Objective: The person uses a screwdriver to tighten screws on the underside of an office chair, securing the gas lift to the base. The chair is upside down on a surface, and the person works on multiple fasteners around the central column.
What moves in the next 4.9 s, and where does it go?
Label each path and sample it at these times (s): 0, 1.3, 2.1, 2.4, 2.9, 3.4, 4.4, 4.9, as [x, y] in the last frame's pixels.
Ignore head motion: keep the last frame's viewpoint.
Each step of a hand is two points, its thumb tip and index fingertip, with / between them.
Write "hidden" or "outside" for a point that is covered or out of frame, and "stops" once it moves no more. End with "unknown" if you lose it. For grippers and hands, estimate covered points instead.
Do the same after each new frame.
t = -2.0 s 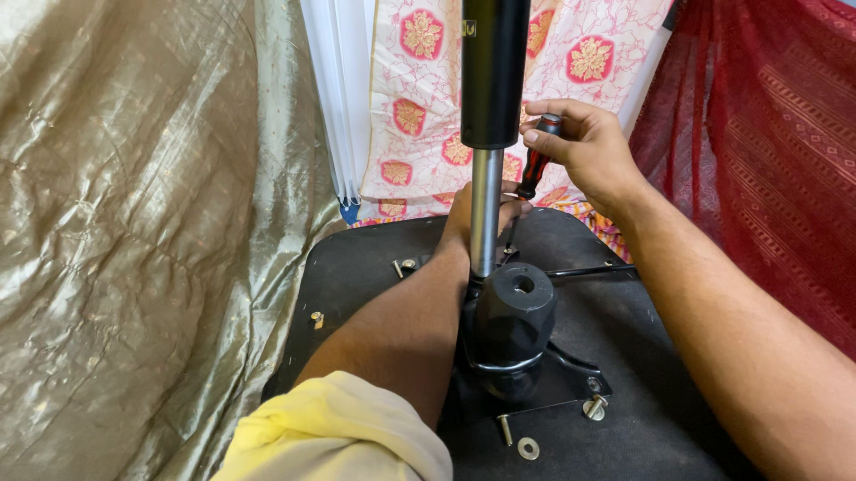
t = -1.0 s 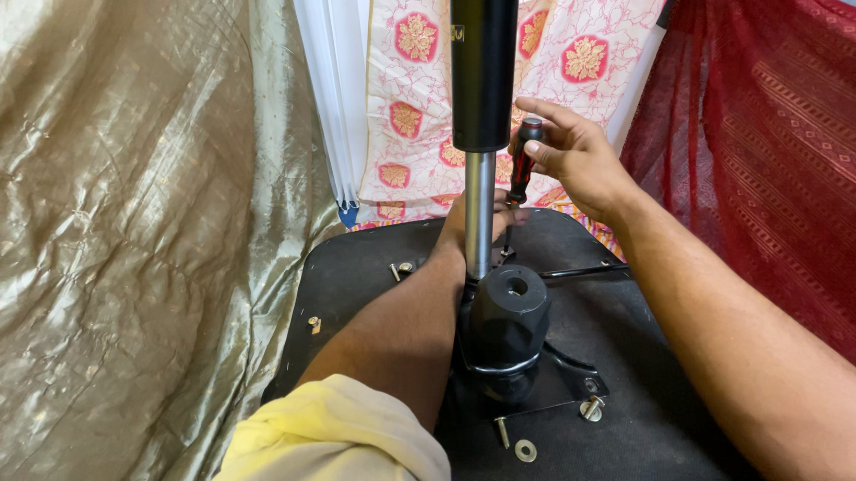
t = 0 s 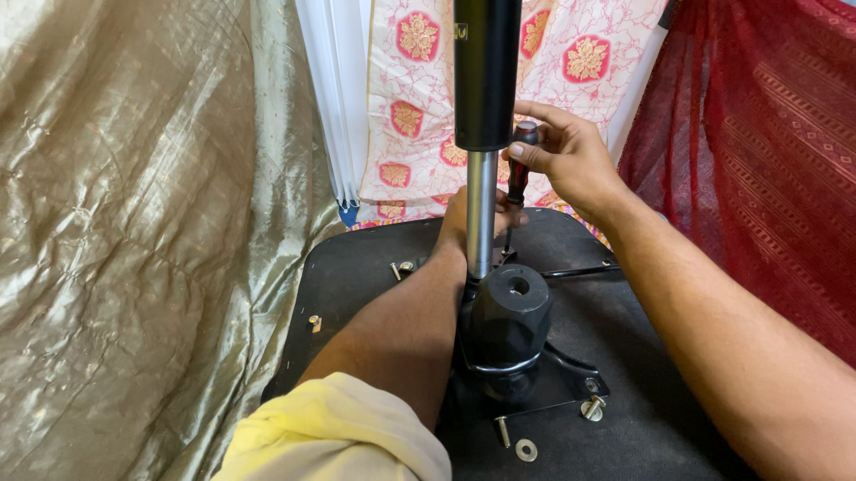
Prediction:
left hand: [522, 223]/[515, 214] [523, 223]/[516, 212] [518, 227]/[514, 213] [521, 208]/[521, 195] [525, 198]/[526, 197] [533, 210]/[511, 201] [538, 212]/[524, 195] [533, 206]/[528, 205]
right hand: [514, 151]/[508, 109] [526, 144]/[509, 118] [510, 154]/[506, 125] [521, 140]/[510, 116] [530, 142]/[515, 117] [508, 158]/[503, 123] [505, 166]/[503, 118] [513, 156]/[515, 128]

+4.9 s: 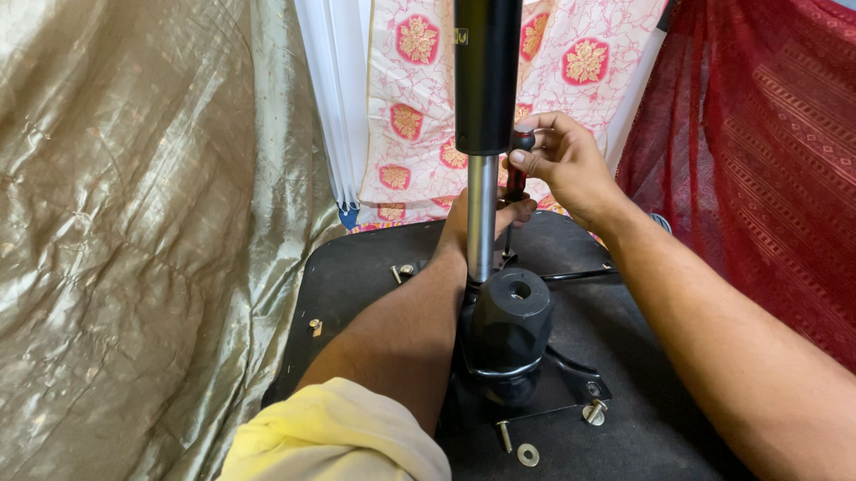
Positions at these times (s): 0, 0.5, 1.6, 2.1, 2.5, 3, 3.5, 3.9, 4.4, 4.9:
left hand: [534, 208]/[529, 207] [532, 202]/[523, 208] [533, 207]/[515, 223] [528, 206]/[526, 212] [528, 217]/[516, 213] [525, 200]/[518, 200] [534, 212]/[518, 203] [525, 201]/[522, 193] [534, 207]/[520, 201] [526, 204]/[527, 192]
right hand: [514, 158]/[516, 130] [509, 157]/[506, 130] [523, 152]/[529, 144] [533, 148]/[521, 133] [516, 157]/[514, 148] [536, 149]/[523, 137] [518, 158]/[517, 148] [534, 144]/[517, 133] [519, 157]/[524, 143] [539, 145]/[522, 135]

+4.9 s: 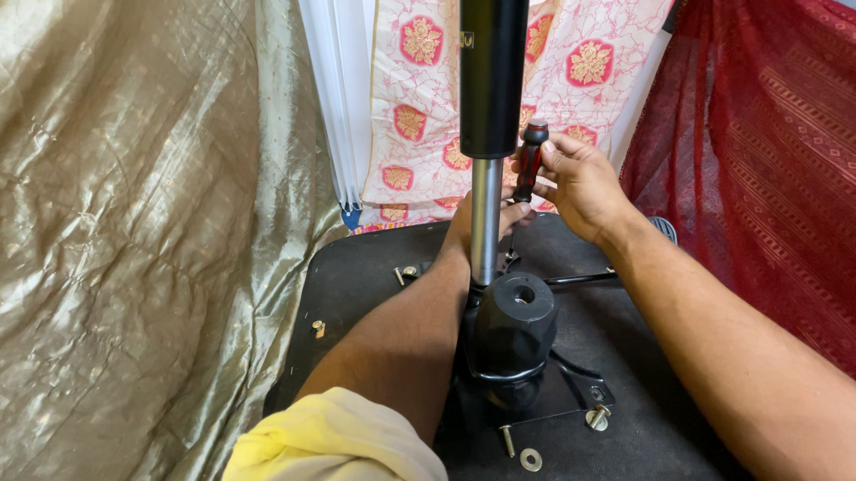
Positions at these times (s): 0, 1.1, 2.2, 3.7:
left hand: [529, 205]/[530, 193] [526, 206]/[510, 190] [529, 208]/[517, 195] [530, 217]/[516, 202]
right hand: [543, 145]/[526, 136] [535, 158]/[525, 139] [530, 152]/[519, 144] [523, 161]/[524, 141]

